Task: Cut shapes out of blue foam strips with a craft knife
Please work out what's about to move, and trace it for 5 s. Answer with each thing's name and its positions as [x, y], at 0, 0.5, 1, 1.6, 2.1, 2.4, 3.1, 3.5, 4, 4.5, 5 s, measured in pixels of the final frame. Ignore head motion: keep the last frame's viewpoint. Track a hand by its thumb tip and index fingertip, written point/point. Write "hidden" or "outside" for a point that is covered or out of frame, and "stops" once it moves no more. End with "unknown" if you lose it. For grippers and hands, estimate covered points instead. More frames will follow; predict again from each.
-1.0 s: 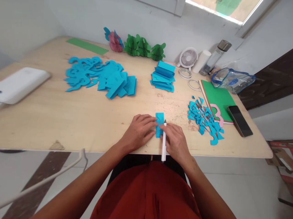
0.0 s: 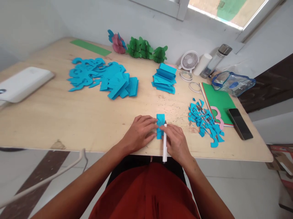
left hand: [154, 132]/[159, 129] [155, 133]/[159, 125] [155, 132]/[158, 127] [155, 132]/[158, 126] [155, 132]/[158, 126] [155, 132]/[158, 126] [154, 128]/[158, 127] stops

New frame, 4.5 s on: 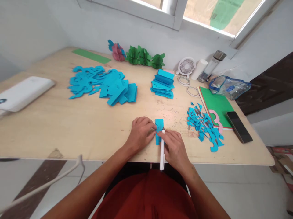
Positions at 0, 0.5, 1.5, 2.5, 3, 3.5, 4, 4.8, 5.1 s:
left hand: [154, 130]/[156, 132] [154, 132]/[159, 130] [153, 133]/[157, 129] [152, 134]/[157, 129] stops

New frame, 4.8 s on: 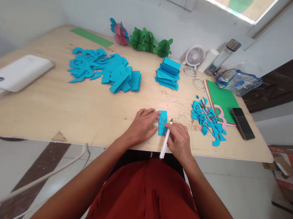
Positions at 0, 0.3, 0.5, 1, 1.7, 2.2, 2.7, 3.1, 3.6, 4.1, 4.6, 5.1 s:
white pen-shaped craft tool: [166, 139] [166, 139] [166, 139] [166, 139] [166, 139] [165, 139] [164, 139] [165, 139] [165, 139] [165, 139] [165, 139] [179, 135]
right hand: [171, 133]/[164, 126] [170, 133]/[164, 127] [170, 133]/[163, 126] [169, 132]/[163, 127] [169, 133]/[163, 126] [169, 133]/[162, 127] [169, 133]/[162, 127] [169, 133]/[163, 126] [170, 133]/[162, 126] [168, 132]/[162, 127] [170, 133]/[162, 127] [171, 125]/[168, 119]

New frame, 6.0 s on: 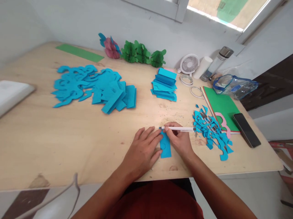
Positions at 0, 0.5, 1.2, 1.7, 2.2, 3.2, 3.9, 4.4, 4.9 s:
white pen-shaped craft tool: [178, 128] [177, 129] [177, 129] [177, 131] [181, 136] [184, 141] [183, 149] [183, 152] [185, 148]
right hand: [165, 128]/[164, 129] [165, 128]/[163, 130] [165, 128]/[164, 130] [166, 131]/[165, 132] [170, 134]/[167, 135] [173, 139]/[169, 138] [174, 143]/[169, 142] [173, 147]/[169, 145] [173, 145]/[170, 146]

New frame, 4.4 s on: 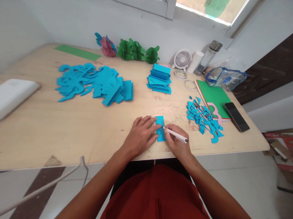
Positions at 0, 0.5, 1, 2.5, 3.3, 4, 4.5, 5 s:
white pen-shaped craft tool: [175, 134] [178, 131] [180, 134] [177, 150] [176, 153] [174, 156] [172, 159] [172, 158]
right hand: [167, 130]/[163, 130] [167, 129]/[164, 130] [169, 132]/[166, 132] [169, 143]/[166, 142] [168, 145]/[165, 144] [166, 147]/[162, 147] [163, 150]/[158, 150] [162, 149]/[157, 150]

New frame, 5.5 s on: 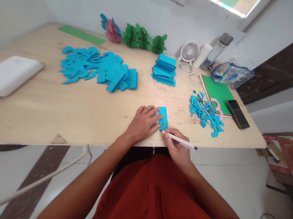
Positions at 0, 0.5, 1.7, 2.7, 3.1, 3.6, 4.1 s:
right hand: [167, 134]/[163, 135] [166, 133]/[162, 135] [168, 134]/[165, 134] [167, 133]/[163, 134] [170, 133]/[166, 133] [168, 134]/[164, 134] [171, 131]/[167, 129]

